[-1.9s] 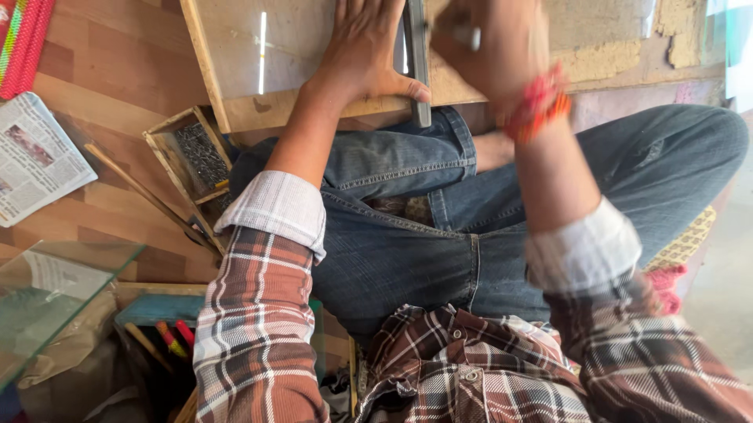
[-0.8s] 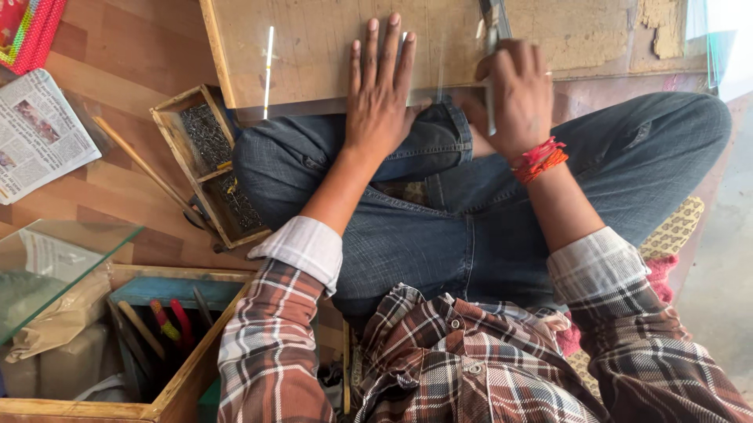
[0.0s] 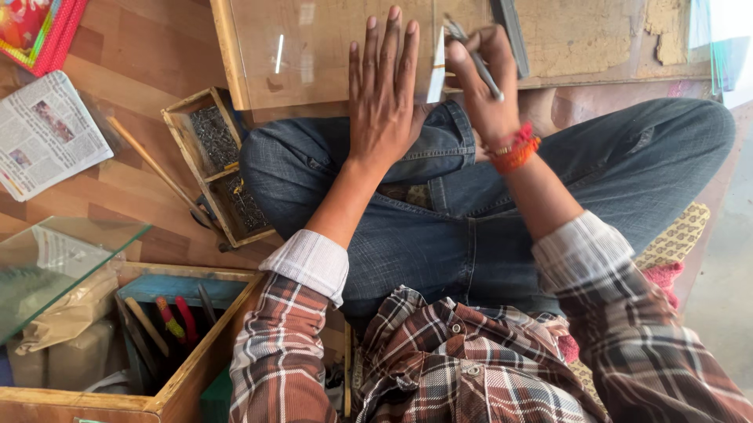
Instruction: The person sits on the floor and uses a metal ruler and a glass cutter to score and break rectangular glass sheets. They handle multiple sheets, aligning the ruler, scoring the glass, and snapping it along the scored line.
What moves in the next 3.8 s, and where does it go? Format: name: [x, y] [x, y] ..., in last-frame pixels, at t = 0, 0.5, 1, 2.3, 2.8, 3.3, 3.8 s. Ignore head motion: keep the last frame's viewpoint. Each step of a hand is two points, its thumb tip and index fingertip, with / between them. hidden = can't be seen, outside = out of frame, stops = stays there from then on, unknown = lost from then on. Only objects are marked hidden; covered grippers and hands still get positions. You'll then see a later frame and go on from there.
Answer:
long dark metal ruler: [509, 29] [509, 29] [509, 29] [286, 28] [314, 4] [410, 13] [431, 9]
silver glass cutter: [474, 59] outside hidden [680, 37] [450, 37] [445, 36] [470, 36]
clear rectangular glass sheet: [339, 56] outside outside hidden hidden hidden hidden
left hand: [447, 94]/[410, 26] [500, 101]/[511, 37] [419, 87]/[444, 59] [322, 67]/[268, 37] [328, 46]/[308, 5] [413, 59]/outside [426, 64]/outside
right hand: [447, 54]/[466, 48] [712, 15]/outside outside [617, 29]/[654, 1] [449, 62]/[451, 34] [445, 65]/[444, 29] [451, 42]/[458, 26]

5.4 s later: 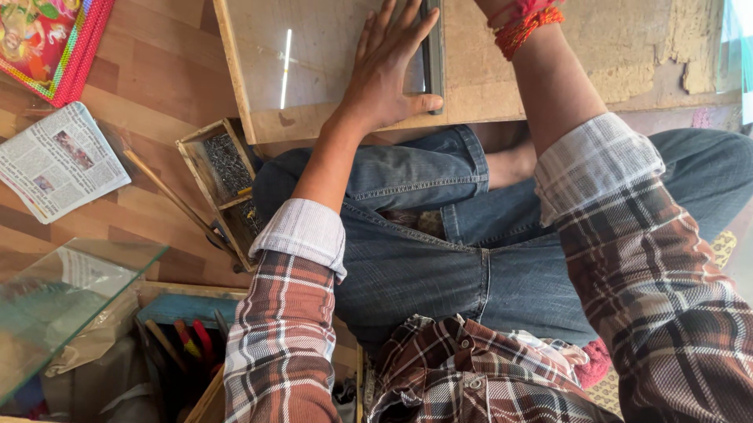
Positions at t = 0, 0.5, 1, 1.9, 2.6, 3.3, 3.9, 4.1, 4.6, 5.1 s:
long dark metal ruler: [433, 49] [434, 52] [431, 59] [461, 98] [536, 59] stops
silver glass cutter: hidden hidden hidden [474, 163] [502, 101] [532, 97] hidden hidden hidden [634, 97]
clear rectangular glass sheet: [339, 56] [339, 56] [339, 56] [353, 86] [358, 70] [385, 67] outside outside hidden hidden
clear rectangular glass sheet: hidden hidden hidden hidden hidden hidden [356, 46] [356, 46] [356, 46] [347, 64]
left hand: [437, 108]/[433, 11] [439, 105]/[433, 12] [435, 106]/[429, 16] [431, 159]/[438, 101] [451, 156]/[444, 109] [481, 155]/[484, 98] [404, 106]/[373, 49] [407, 110]/[375, 55] [426, 65]/[403, 6] [448, 60]/[438, 3]

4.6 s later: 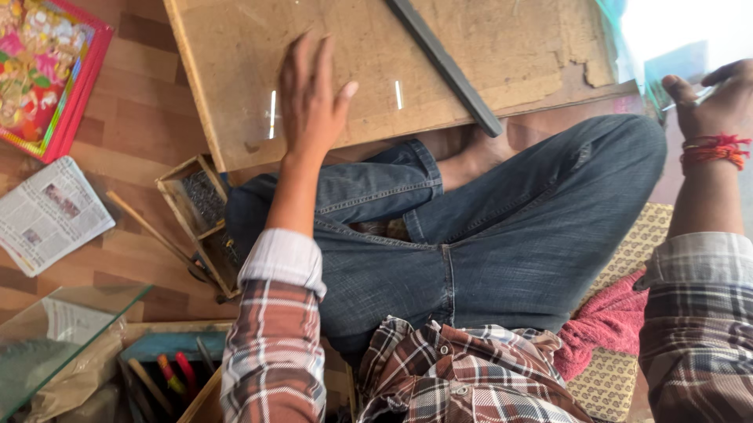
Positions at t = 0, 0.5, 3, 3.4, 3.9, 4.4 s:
long dark metal ruler: [438, 56] [438, 56] [364, 87] [367, 93] [431, 84] [434, 64]
silver glass cutter: hidden [527, 87] [399, 38] [404, 114] [465, 110] [451, 127]
clear rectangular glass sheet: [300, 73] [294, 90] [284, 93] [284, 93] [301, 119] [307, 119]
left hand: [358, 82]/[328, 36] [378, 78]/[361, 33] [379, 121]/[354, 30] [381, 127]/[354, 34] [390, 155]/[375, 87] [376, 142]/[372, 98]
right hand: [669, 90]/[711, 85] [498, 129]/[522, 95] [379, 64]/[384, 62] [376, 112]/[388, 105] [449, 136]/[456, 119] [424, 156]/[445, 126]

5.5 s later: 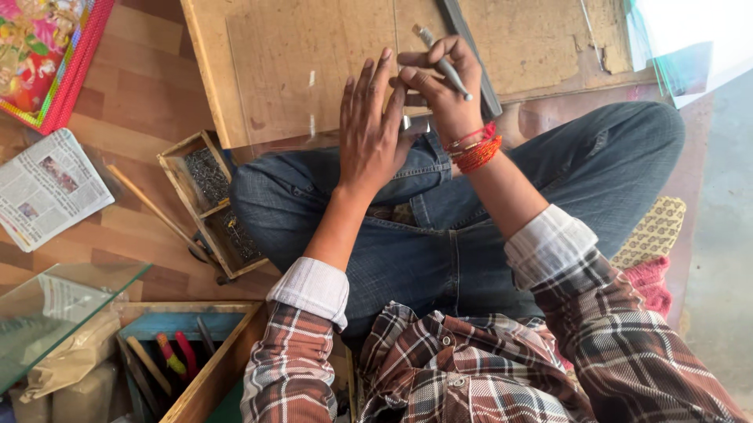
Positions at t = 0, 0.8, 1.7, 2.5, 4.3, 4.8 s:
long dark metal ruler: [462, 35] [462, 35] [268, 47] [367, 43] [378, 38] [378, 40]
silver glass cutter: [444, 65] hidden [659, 42] [522, 10] hidden hidden
clear rectangular glass sheet: [324, 76] [734, 35] hidden hidden hidden hidden
left hand: [418, 126]/[408, 67] [438, 94]/[434, 47] [284, 72]/[257, 53] [395, 89]/[375, 36] [398, 120]/[380, 16] [400, 117]/[379, 18]
right hand: [413, 69]/[434, 58] outside [607, 47]/[631, 29] outside unknown

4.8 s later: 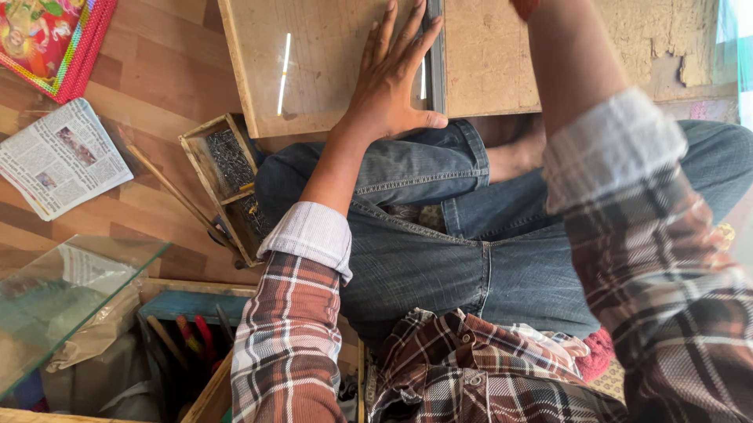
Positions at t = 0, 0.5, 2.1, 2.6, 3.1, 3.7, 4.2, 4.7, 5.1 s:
long dark metal ruler: [435, 49] [435, 55] outside stops
silver glass cutter: hidden [479, 112] hidden outside stops
clear rectangular glass sheet: [339, 59] [339, 59] [398, 75] [459, 80] outside hidden hidden hidden hidden
stack of greenish glass sheets: [737, 53] [737, 53] [737, 53] [737, 53] [737, 53] outside outside outside outside
left hand: [444, 129]/[438, 20] [441, 130]/[432, 27] [491, 162]/[495, 91] [543, 155]/[538, 75] [684, 19]/outside outside outside outside outside

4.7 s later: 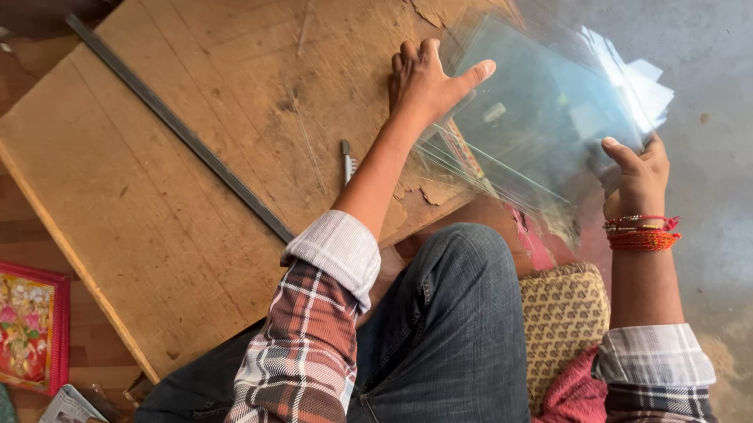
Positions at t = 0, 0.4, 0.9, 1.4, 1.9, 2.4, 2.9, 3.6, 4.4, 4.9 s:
stack of greenish glass sheets: [541, 123] [558, 130] [568, 115] [500, 75] [488, 157] [508, 145] [517, 126] outside outside outside
left hand: [489, 72]/[433, 42] [487, 88]/[452, 53] [475, 82]/[451, 66] [368, 85]/[343, 55] [401, 152]/[370, 59] [413, 152]/[371, 66] [418, 161]/[354, 79] outside outside outside
right hand: [608, 143]/[627, 120] [617, 148]/[624, 142] [637, 156]/[673, 148] [560, 123]/[606, 104] [551, 176]/[619, 114] [530, 179]/[615, 127] [548, 170]/[580, 146] outside outside outside

